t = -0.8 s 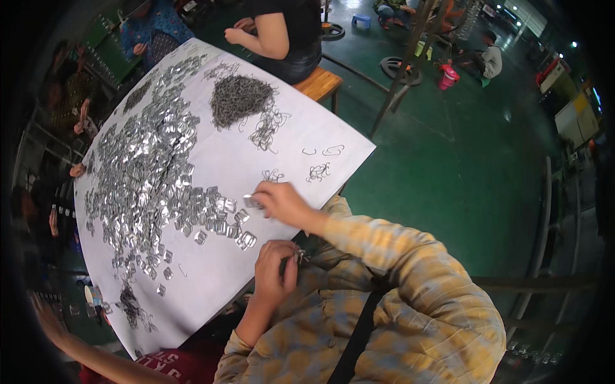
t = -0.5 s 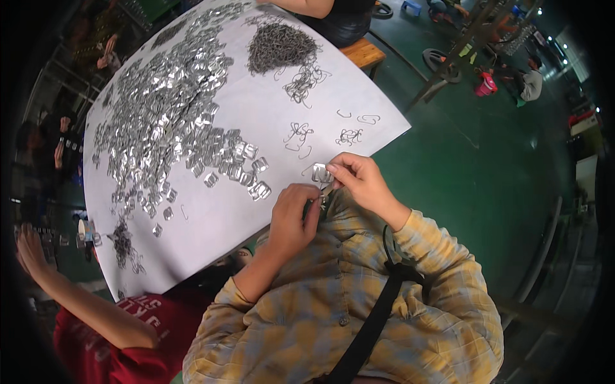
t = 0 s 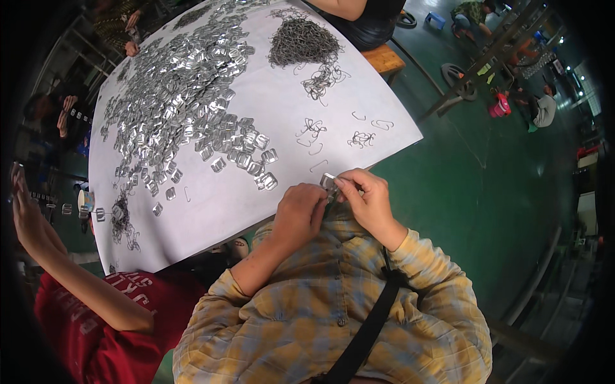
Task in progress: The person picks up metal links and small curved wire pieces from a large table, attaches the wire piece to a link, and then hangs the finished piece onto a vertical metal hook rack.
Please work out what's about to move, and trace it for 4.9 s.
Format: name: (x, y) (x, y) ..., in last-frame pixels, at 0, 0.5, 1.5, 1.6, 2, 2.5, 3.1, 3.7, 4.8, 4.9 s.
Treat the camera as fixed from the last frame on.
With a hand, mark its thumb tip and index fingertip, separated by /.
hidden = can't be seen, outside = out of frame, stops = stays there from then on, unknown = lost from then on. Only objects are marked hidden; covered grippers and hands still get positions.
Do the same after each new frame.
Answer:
square silver metal link: (329, 181) (332, 189) (351, 176) (355, 178) (367, 175) (396, 110) (437, 113) hidden hidden hidden
chain of silver links and wire hooks: (332, 197) (329, 207) (343, 194) (345, 196) (362, 209) (383, 203) (409, 196) (539, 224) hidden hidden
small curved wire hook: (316, 151) (325, 155) (347, 167) (354, 167) (355, 158) (357, 59) (439, 94) hidden hidden hidden
left hand: (322, 203)/(322, 196) (316, 155)/(317, 152) (340, 178)/(342, 173) (346, 180)/(348, 174) (333, 178)/(348, 154) (315, 156)/(317, 148) (316, 160)/(318, 154) (315, 162)/(316, 156) (307, 146)/(308, 140) (309, 147)/(311, 141)
right hand: (336, 182)/(337, 183) (342, 187)/(343, 187) (351, 178)/(350, 182) (352, 181)/(353, 179) (365, 190)/(379, 178) (393, 132)/(409, 125) (439, 123)/(438, 119) unknown

